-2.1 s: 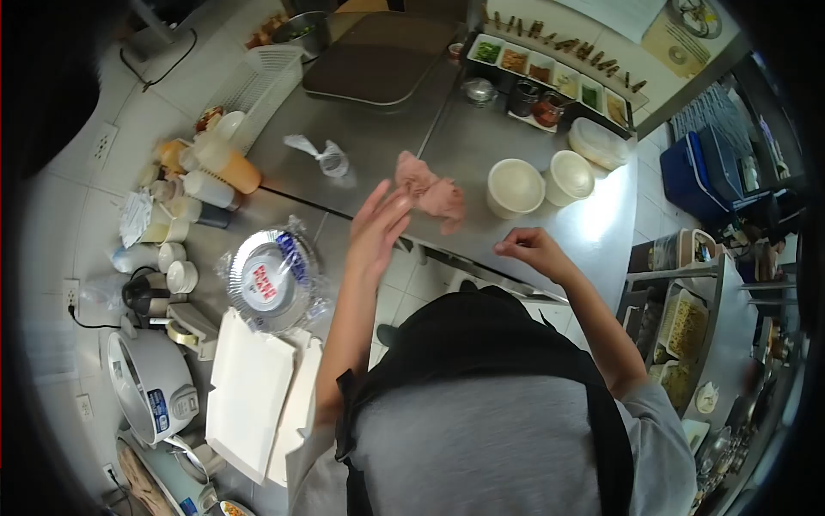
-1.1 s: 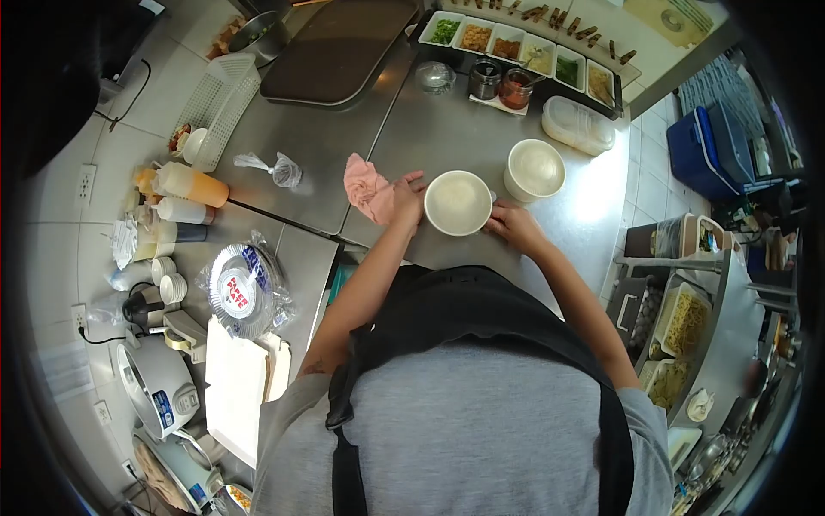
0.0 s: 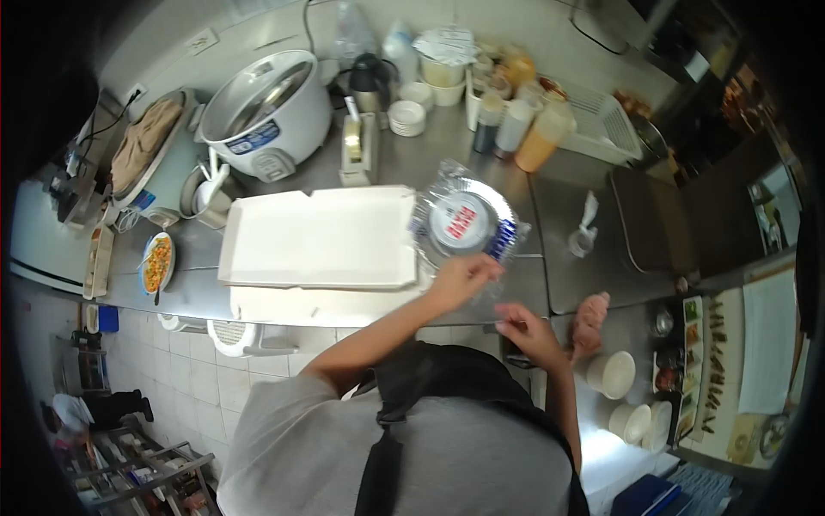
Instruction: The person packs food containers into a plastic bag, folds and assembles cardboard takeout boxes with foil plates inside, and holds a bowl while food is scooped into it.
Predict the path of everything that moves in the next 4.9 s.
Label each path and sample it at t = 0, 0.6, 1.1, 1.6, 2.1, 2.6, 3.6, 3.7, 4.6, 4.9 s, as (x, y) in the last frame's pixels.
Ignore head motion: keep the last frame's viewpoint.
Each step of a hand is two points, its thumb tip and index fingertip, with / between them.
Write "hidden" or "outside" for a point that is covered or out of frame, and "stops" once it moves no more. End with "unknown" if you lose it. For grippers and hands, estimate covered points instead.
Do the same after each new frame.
strip of clear tape: hidden (349, 170) (345, 222) (543, 317) (642, 427) (634, 424) hidden hidden hidden hidden
left hand: (492, 270)/(497, 268) (342, 186)/(345, 182) (352, 178)/(346, 181) (519, 238)/(518, 235) (664, 400)/(669, 382) (645, 403)/(650, 395) (624, 423)/(647, 396) (619, 425)/(643, 395) outside unknown
right hand: (500, 328)/(500, 310) (348, 166)/(351, 168) (344, 264)/(347, 265) (555, 366)/(554, 368) (623, 457)/(613, 462) (631, 441)/(624, 445) (638, 439)/(642, 432) (638, 435)/(643, 430) (571, 316)/(579, 322) (575, 302)/(568, 312)

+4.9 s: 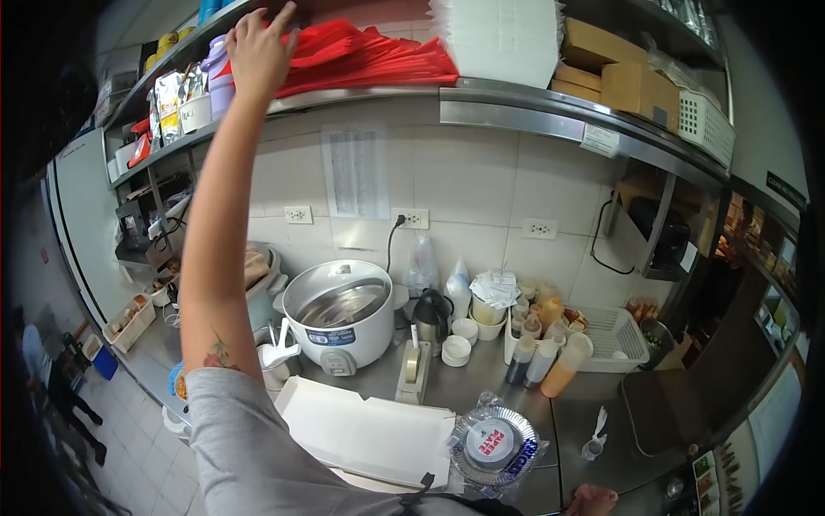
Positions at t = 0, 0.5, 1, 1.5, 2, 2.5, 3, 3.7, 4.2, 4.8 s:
red carrier bag: (322, 41) (500, 401) outside outside outside outside outside outside outside outside
left hand: (295, 28)/(290, 11) (498, 484)/(506, 476) (555, 515)/(556, 484) outside outside outside outside outside unknown
right hand: (581, 491)/(576, 499) (511, 490)/(532, 462) outside outside outside outside outside outside outside unknown

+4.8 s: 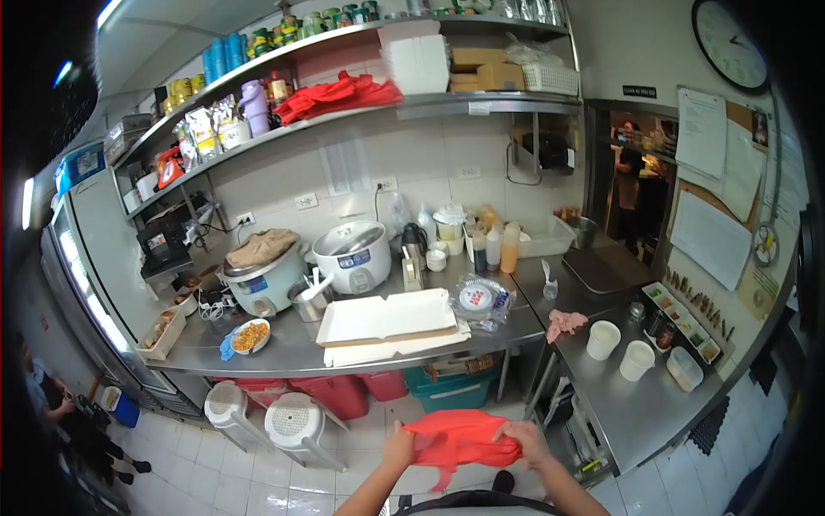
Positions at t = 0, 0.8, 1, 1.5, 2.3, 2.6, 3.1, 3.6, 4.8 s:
white lidded paper tub: (602, 339) (602, 339) (599, 336) (604, 344) (629, 392) (637, 350) (637, 350) hidden hidden
white lidded paper tub: (637, 360) (637, 360) (637, 360) (637, 360) (637, 360) (637, 360) (662, 321) (611, 362) hidden
red carrier bag: (460, 440) (600, 422) (608, 405) (613, 389) (623, 335) (625, 330) (621, 340) (625, 336) (588, 316)
left hand: (414, 443)/(418, 433) (556, 409)/(583, 400) (578, 396)/(600, 389) (580, 363)/(597, 360) (596, 322)/(621, 306) (607, 318)/(608, 315) (605, 313)/(606, 320) (610, 303)/(611, 313) (565, 306)/(562, 320)
right hand: (491, 448)/(485, 433) (623, 349)/(629, 336) (596, 343)/(603, 309) (613, 338)/(612, 317) (619, 389)/(625, 388) (649, 326)/(655, 317) (658, 324)/(673, 301) (603, 361)/(615, 339) (543, 299)/(546, 286)

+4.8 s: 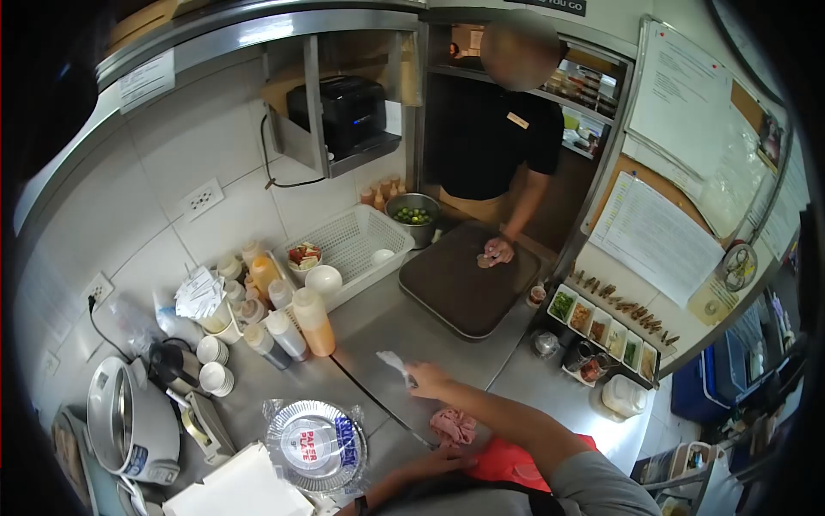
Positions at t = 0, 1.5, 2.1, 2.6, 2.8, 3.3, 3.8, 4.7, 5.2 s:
white lidded paper tub: hidden (570, 417) (499, 348) hidden hidden hidden hidden hidden hidden
white lidded paper tub: hidden (531, 396) (445, 335) hidden hidden hidden hidden hidden hidden
red carrier bag: (518, 462) (535, 409) (457, 342) (447, 334) (443, 335) (447, 341) (420, 351) (441, 251) (441, 251)
white paper order slip: (147, 79) (147, 79) (147, 79) (145, 80) (255, 91) hidden hidden hidden hidden
left hand: (475, 464)/(471, 470) (499, 347)/(494, 317) (386, 284)/(377, 261) (140, 103)/(132, 94) (238, 104)/(238, 94) (415, 342)/(403, 331) (454, 310)/(482, 280) unknown
right hand: (407, 394)/(401, 367) (597, 437)/(599, 401) (530, 339)/(516, 317) (508, 330)/(512, 318) (512, 311)/(505, 312) (521, 304)/(517, 302) (438, 272)/(433, 259) unknown

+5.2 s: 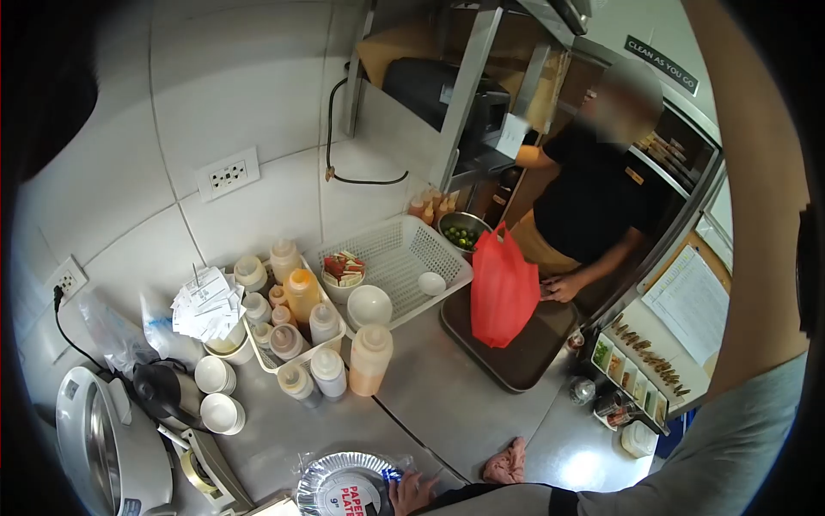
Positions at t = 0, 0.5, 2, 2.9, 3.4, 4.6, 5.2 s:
translucent plastic bag of supplies: hidden hidden (540, 370) (539, 354) (521, 388) (504, 443) (523, 456)

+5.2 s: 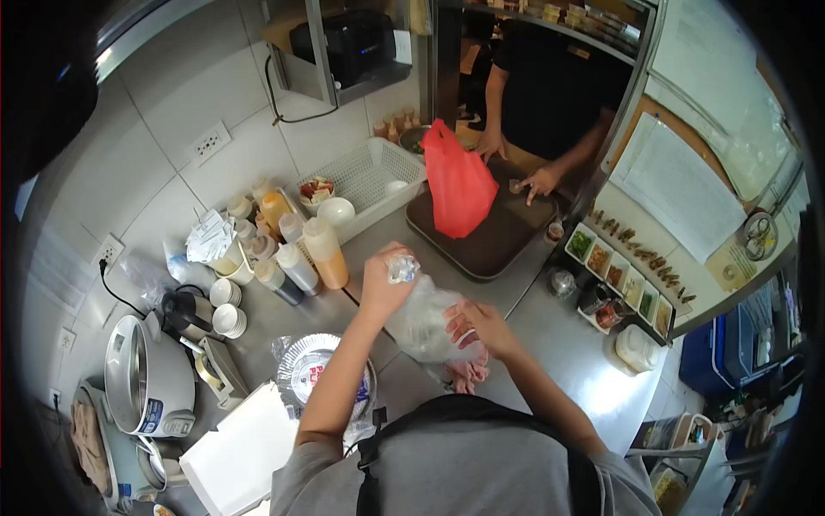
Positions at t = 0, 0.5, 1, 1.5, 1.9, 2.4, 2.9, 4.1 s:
translucent plastic bag of supplies: (432, 320) (454, 278) (427, 305) (433, 281) (426, 272) (452, 254) (500, 224) (496, 222)
left hand: (419, 276)/(415, 268) (416, 218)/(416, 211) (420, 284)/(419, 269) (382, 276)/(374, 261) (440, 295)/(424, 274) (417, 242)/(426, 240) (443, 221)/(444, 210) (462, 357)/(462, 349)
right hand: (457, 308)/(454, 309) (407, 383)/(389, 351) (436, 276)/(441, 270) (483, 279)/(493, 262) (444, 274)/(452, 234) (477, 238)/(473, 242) (575, 156)/(566, 147) (467, 364)/(471, 351)

